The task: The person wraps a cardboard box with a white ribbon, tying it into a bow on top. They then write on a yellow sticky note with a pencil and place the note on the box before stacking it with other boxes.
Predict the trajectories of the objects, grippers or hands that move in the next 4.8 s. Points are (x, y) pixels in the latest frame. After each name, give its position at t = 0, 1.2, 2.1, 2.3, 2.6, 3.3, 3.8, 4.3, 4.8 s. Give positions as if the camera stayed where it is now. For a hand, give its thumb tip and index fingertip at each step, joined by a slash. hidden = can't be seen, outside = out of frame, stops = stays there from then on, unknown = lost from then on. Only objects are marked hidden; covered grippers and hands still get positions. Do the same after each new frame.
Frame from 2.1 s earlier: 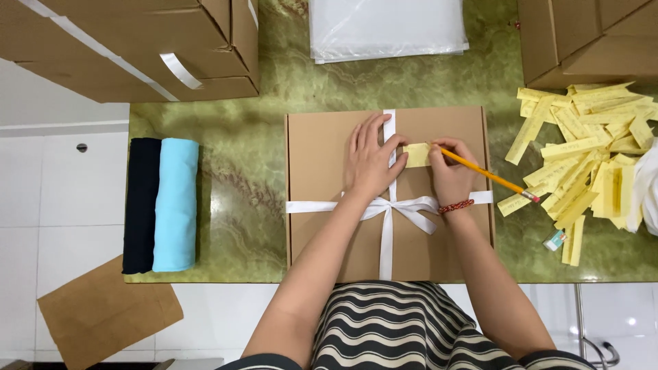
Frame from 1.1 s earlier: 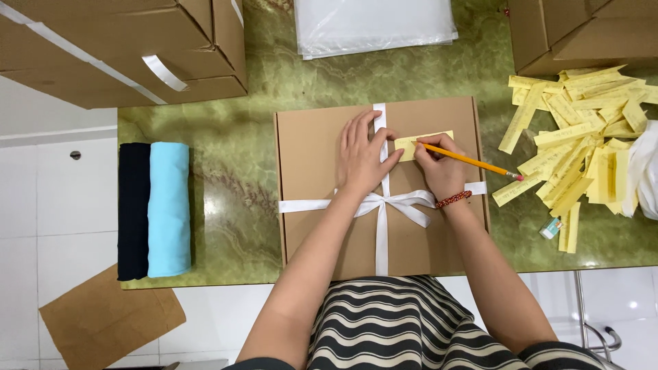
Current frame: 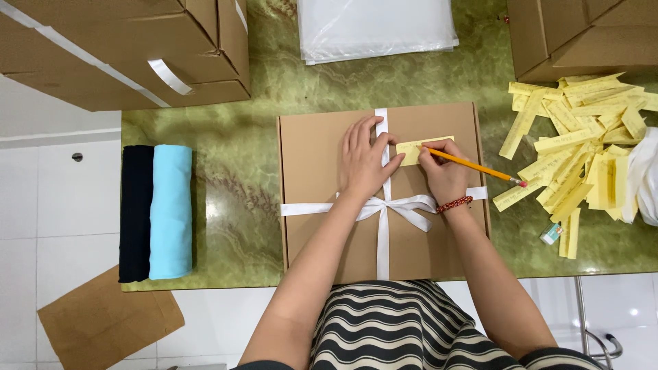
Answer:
yellow pencil: (473, 165) (475, 166) (478, 165) (490, 165) (483, 165) (486, 168) (489, 166) stops
right hand: (423, 149)/(423, 144) (427, 149)/(428, 145) (429, 146)/(430, 143) (436, 147)/(437, 144) (433, 148)/(435, 144) (437, 148)/(438, 144) (441, 148)/(441, 144) (444, 148)/(445, 144) (447, 147)/(449, 144)

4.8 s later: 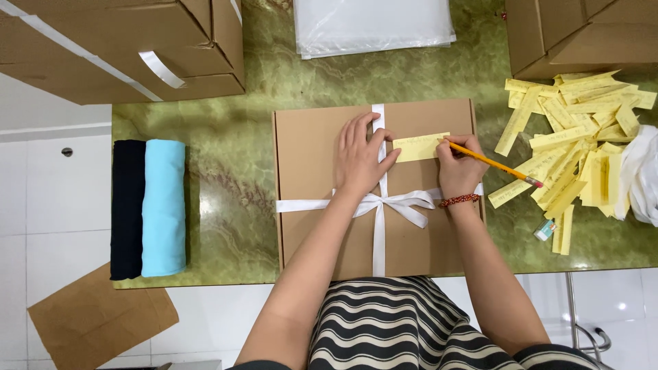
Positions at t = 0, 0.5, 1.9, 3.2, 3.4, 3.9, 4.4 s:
yellow pencil: (490, 162) (492, 164) (457, 165) (463, 163) (461, 164) (464, 163) (468, 162)
right hand: (444, 143)/(446, 139) (445, 143)/(446, 139) (409, 153)/(409, 148) (412, 152)/(413, 147) (413, 152)/(411, 148) (417, 151)/(416, 147) (419, 152)/(418, 148)

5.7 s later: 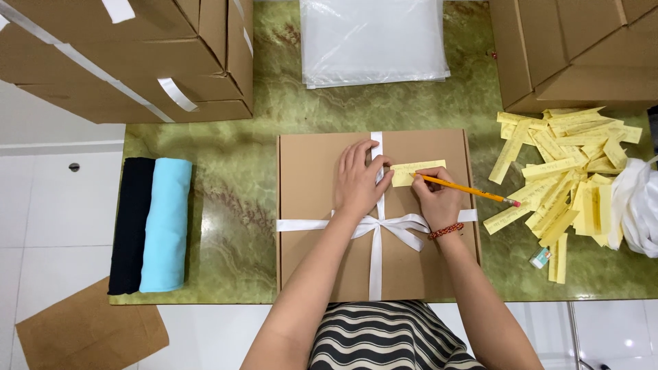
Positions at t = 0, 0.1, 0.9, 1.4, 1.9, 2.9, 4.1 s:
yellow pencil: (465, 189) (465, 188) (469, 189) (474, 184) (472, 188) (477, 188) (480, 191)
right hand: (417, 178)/(417, 174) (418, 177)/(417, 173) (419, 177)/(419, 173) (422, 174)/(423, 170) (423, 175)/(424, 172) (430, 174)/(430, 172) (432, 177)/(434, 173)

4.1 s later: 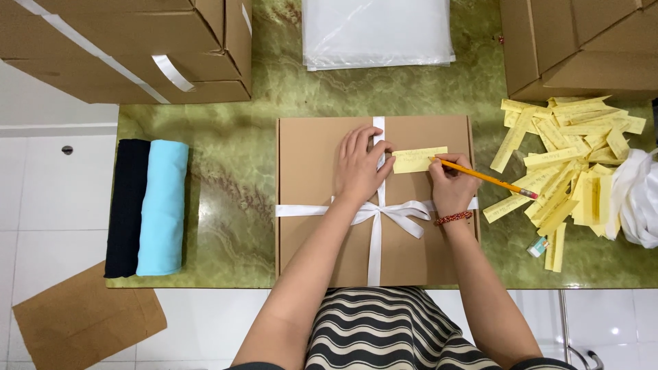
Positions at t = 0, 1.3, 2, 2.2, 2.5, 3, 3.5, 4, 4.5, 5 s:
yellow pencil: (483, 177) (491, 177) (503, 175) (545, 160) (526, 162) (509, 165) stops
yellow sticky note: (421, 160) (419, 159) (421, 158) (422, 158) (422, 159) (424, 161) (423, 161) (432, 171) (391, 193) (391, 192)
left hand: (391, 159)/(387, 150) (390, 158)/(386, 150) (391, 157)/(387, 150) (392, 157)/(387, 150) (391, 159)/(387, 151) (393, 160)/(388, 155) (402, 154)/(398, 154) (393, 168)/(383, 144) (370, 188)/(373, 175) (365, 198)/(364, 192)
right hand: (435, 162)/(436, 158) (442, 161)/(443, 157) (451, 155)/(453, 153) (502, 144)/(495, 149) (492, 177)/(496, 191) (477, 149)/(480, 147) (440, 155)/(443, 140) (452, 167)/(455, 159) (404, 184)/(406, 171) (391, 196)/(416, 160)

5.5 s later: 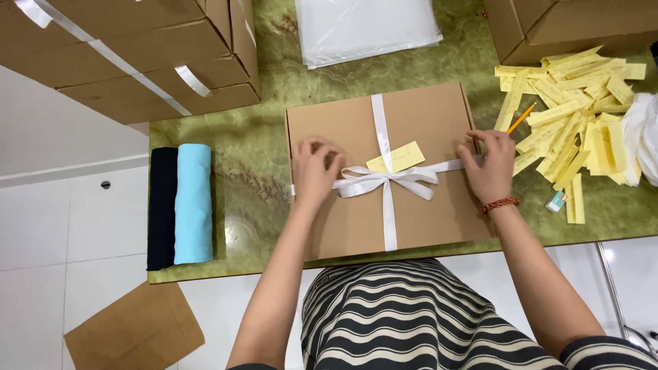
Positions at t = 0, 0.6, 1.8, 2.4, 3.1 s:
cardboard box with white ribbon bow: (386, 172) (384, 171) outside outside outside
yellow sticky note: (396, 159) (394, 159) outside hidden outside
left hand: (341, 157)/(337, 154) (278, 175)/(285, 175) outside outside outside
right hand: (456, 148)/(468, 133) (479, 193)/(475, 199) outside outside outside

